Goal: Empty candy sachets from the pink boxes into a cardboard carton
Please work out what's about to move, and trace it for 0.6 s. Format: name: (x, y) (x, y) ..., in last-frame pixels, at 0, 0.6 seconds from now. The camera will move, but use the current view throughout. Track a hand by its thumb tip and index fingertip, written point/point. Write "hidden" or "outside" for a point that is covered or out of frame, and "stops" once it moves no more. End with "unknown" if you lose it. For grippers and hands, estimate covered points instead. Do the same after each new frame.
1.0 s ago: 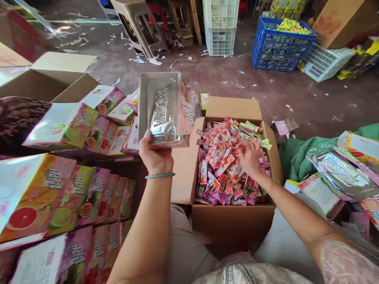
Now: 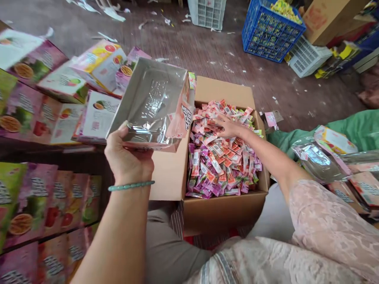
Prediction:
peach-pink candy box with silver lining: (154, 105) (185, 112)
left hand: (131, 129)/(131, 125) (165, 127)/(162, 123)
right hand: (217, 136)/(215, 120) (220, 147)/(221, 137)

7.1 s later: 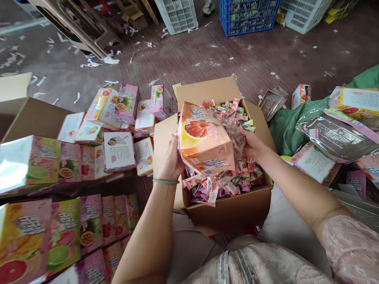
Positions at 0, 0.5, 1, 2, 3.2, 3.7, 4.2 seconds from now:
peach-pink candy box with silver lining: (207, 140) (174, 153) (170, 166) (126, 154) hidden (136, 152) (133, 152)
pile of candy sachets: (228, 170) (228, 170) (228, 170) (216, 152) (205, 158) (213, 155) (214, 154)
right hand: (232, 125)/(232, 128) (218, 141)/(221, 143) (190, 147)/(198, 148) (239, 169)/(241, 157) (201, 181)/(195, 165) (200, 127)/(201, 114) (201, 124)/(205, 113)

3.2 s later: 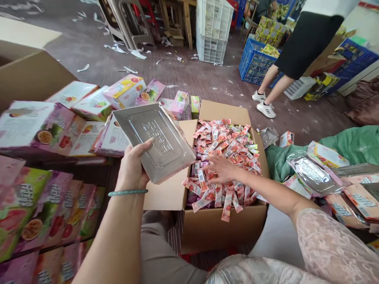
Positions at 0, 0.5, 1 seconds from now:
right hand: (207, 184)/(203, 169) (212, 138)/(216, 128) (215, 135)/(219, 128)

